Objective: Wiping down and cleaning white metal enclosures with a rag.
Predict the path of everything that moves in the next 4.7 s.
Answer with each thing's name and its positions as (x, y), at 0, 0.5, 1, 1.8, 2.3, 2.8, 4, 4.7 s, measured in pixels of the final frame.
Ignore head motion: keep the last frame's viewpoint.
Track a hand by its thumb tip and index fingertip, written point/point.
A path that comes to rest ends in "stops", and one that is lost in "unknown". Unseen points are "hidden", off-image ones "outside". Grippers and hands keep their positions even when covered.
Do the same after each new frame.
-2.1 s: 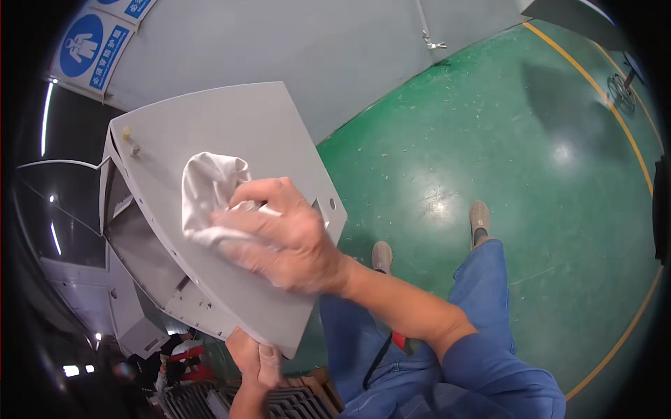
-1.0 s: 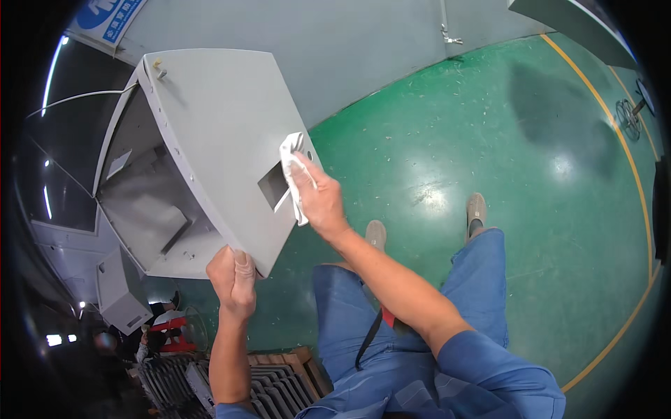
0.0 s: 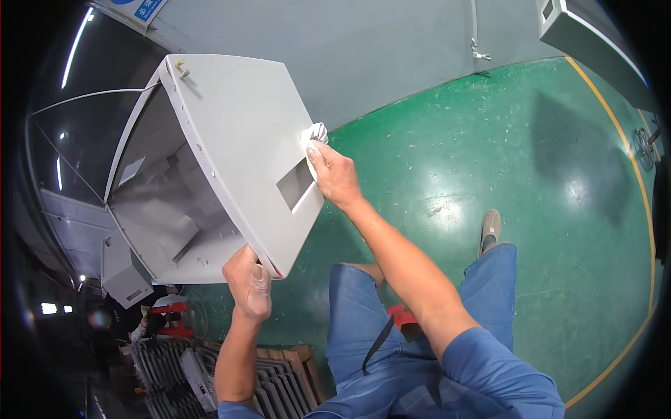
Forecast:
white rag: (316, 138) (293, 184) (329, 202) (273, 215) (376, 248) (416, 238) (515, 288) (509, 282)
white metal enclosure: (210, 173) (206, 183) (203, 181) (203, 182) (175, 206) (183, 218) (195, 221) (195, 221)
left hand: (258, 264)/(263, 261) (252, 272)/(253, 273) (240, 274)/(238, 275) (215, 244)/(221, 239) (190, 217)/(200, 224) (216, 240)/(221, 235) (488, 275)/(489, 269) (494, 264)/(495, 244)
right hand: (310, 153)/(312, 143) (294, 194)/(294, 194) (329, 171)/(309, 176) (273, 201)/(281, 212) (380, 225)/(355, 223) (432, 231)/(408, 219) (514, 312)/(515, 290) (517, 304)/(516, 302)

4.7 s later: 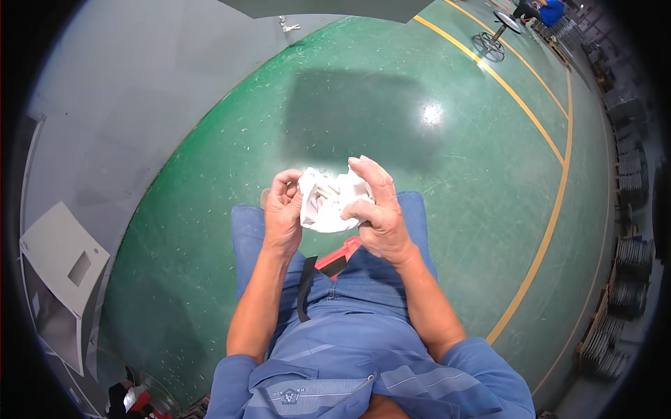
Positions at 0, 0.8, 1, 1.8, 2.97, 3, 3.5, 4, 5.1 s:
white rag: (333, 199) (323, 196) (322, 184) (318, 188) (321, 198) (323, 202) (309, 204) (323, 209) (190, 316)
white metal enclosure: (330, 8) (330, 8) (330, 8) (330, 8) (330, 8) (330, 8) (330, 8) (330, 8) (191, 24)
left hand: (305, 191)/(300, 174) (315, 198)/(322, 180) (310, 188)/(316, 176) (307, 177)/(308, 166) (294, 165)/(308, 164) (293, 163)/(307, 164) (274, 152)/(288, 159) (310, 195)/(316, 203) (184, 314)/(182, 301)
right hand: (359, 215)/(350, 213) (345, 197)/(333, 195) (347, 190)/(334, 191) (342, 201)/(329, 189) (339, 186)/(328, 196) (337, 191)/(326, 199) (323, 206)/(314, 205) (332, 199)/(326, 201) (106, 138)/(117, 115)

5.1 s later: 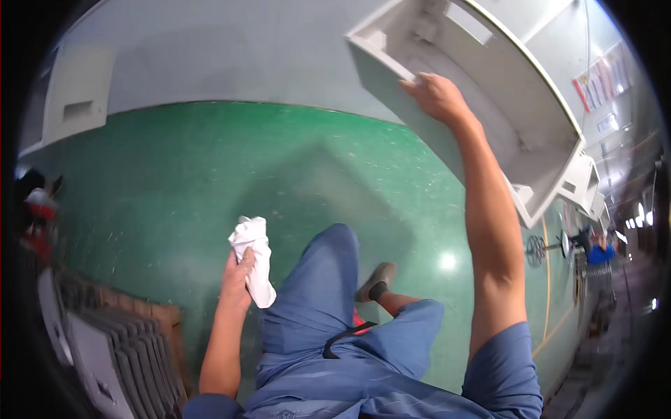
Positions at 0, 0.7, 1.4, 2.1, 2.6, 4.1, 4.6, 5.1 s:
white rag: (253, 257) (281, 258) (366, 108) (385, 139) (398, 168) (285, 130) (295, 211) (248, 212)
white metal enclosure: (472, 100) (436, 106) (392, 77) (407, 94) (425, 118) (382, 127) (357, 131) (300, 161)
left hand: (254, 251)/(254, 235) (282, 249)/(285, 241) (387, 139)/(380, 144) (411, 169)/(403, 172) (422, 197)/(418, 195) (272, 117)/(279, 120) (287, 198)/(293, 197) (242, 201)/(253, 204)
right hand: (408, 85)/(423, 88) (395, 85)/(411, 116) (419, 131)/(417, 153) (441, 148)/(450, 178) (461, 197)/(473, 222) (455, 230)/(471, 254) (421, 197)/(435, 226) (347, 250)/(372, 257)

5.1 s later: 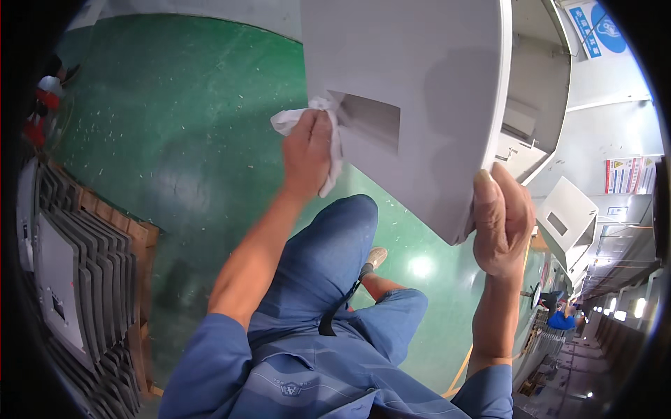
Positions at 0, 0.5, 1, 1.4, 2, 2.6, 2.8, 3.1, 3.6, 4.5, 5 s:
white rag: (320, 131) (382, 23) (279, 101) (326, 117) (406, 151) (449, 198) (441, 213) (423, 216) (484, 140) (387, 73) (354, 13)
white metal enclosure: (440, 100) (423, 104) (477, 97) (458, 82) (415, 8) outside outside outside (482, 25) outside outside
left hand: (321, 118)/(326, 126) (442, 84)/(429, 84) (274, 77)/(283, 74) (268, 89)/(270, 89) (394, 165)/(390, 162) (447, 131)/(447, 109) (455, 44)/(438, 6) (440, 35)/(397, 23) (459, 141)/(443, 106) (359, 125)/(349, 86) (298, 78)/(292, 53)
right hand: (473, 179)/(474, 197) (476, 203)/(472, 219) (406, 164)/(403, 167) (377, 113)/(391, 141) (413, 61)/(420, 47) (449, 219)/(442, 200) (439, 227)/(437, 212) (422, 229)/(424, 214) (493, 167)/(487, 142) (377, 79)/(368, 78) (329, 39)/(333, 31)

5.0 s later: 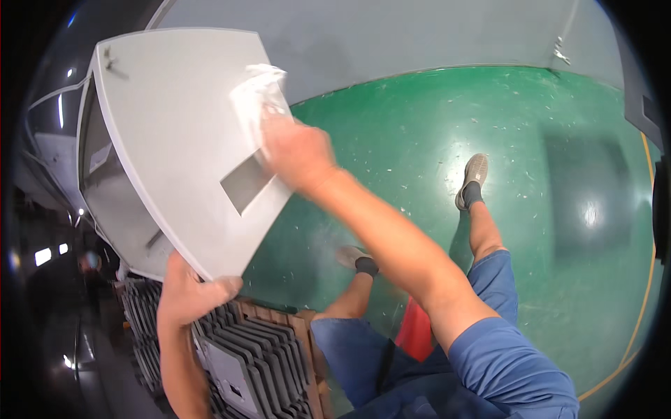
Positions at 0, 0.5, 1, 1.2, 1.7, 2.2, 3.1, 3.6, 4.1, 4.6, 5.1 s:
white rag: (260, 103) (284, 108) (182, 240) (265, 187) (245, 137) (247, 186) (439, 244) (515, 235) (558, 238) (539, 208) (471, 210)
white metal enclosure: (183, 152) (188, 146) (183, 139) (188, 150) (161, 173) (139, 195) (167, 140) (236, 26) stops
left hand: (229, 283)/(222, 246) (222, 272)/(217, 235) (138, 224)/(183, 206) (136, 237)/(193, 213) (153, 262)/(190, 236) (170, 276)/(188, 249) (147, 179)/(145, 179) unknown
right hand: (266, 154)/(267, 139) (298, 100)/(298, 106) (217, 300)/(195, 280) (280, 211)/(279, 186) (255, 135)/(257, 133) (235, 183)/(246, 180) (441, 256)/(427, 237) (535, 229)/(509, 228) (562, 242)/(565, 219) (525, 250)/(547, 215) unknown

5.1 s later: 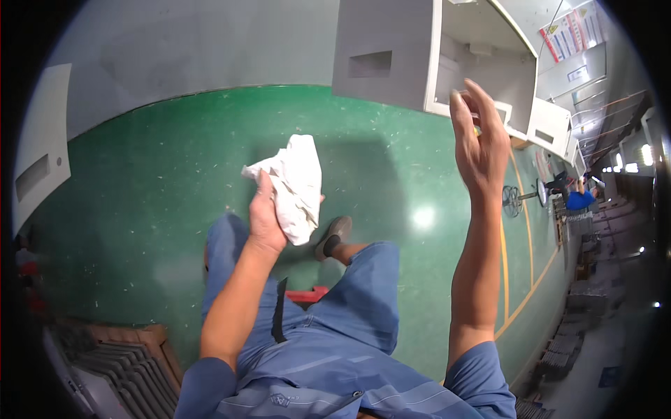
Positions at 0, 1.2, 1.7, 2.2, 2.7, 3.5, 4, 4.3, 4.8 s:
white rag: (291, 186) (352, 107) (333, 91) (346, 56) (373, 104) (287, 135) (250, 42) (285, 32) (233, 247)
white metal enclosure: (435, 58) (407, 53) (405, 63) (398, 47) (388, 55) (350, 71) (362, 88) (374, 163) (400, 259)
left hand: (260, 169)/(294, 158) (369, 113)/(370, 111) (333, 82)/(342, 86) (357, 55)/(367, 55) (403, 127)/(403, 109) (286, 119)/(297, 121) (258, 41)/(276, 46) outside (253, 241)/(247, 211)
right hand: (452, 101)/(463, 86) (438, 86)/(433, 106) (431, 117)/(424, 127) (410, 94)/(406, 120) (432, 97)/(417, 130) (422, 128)/(400, 154) (416, 165)/(393, 197) (440, 226)/(409, 254) (417, 307)/(394, 305)

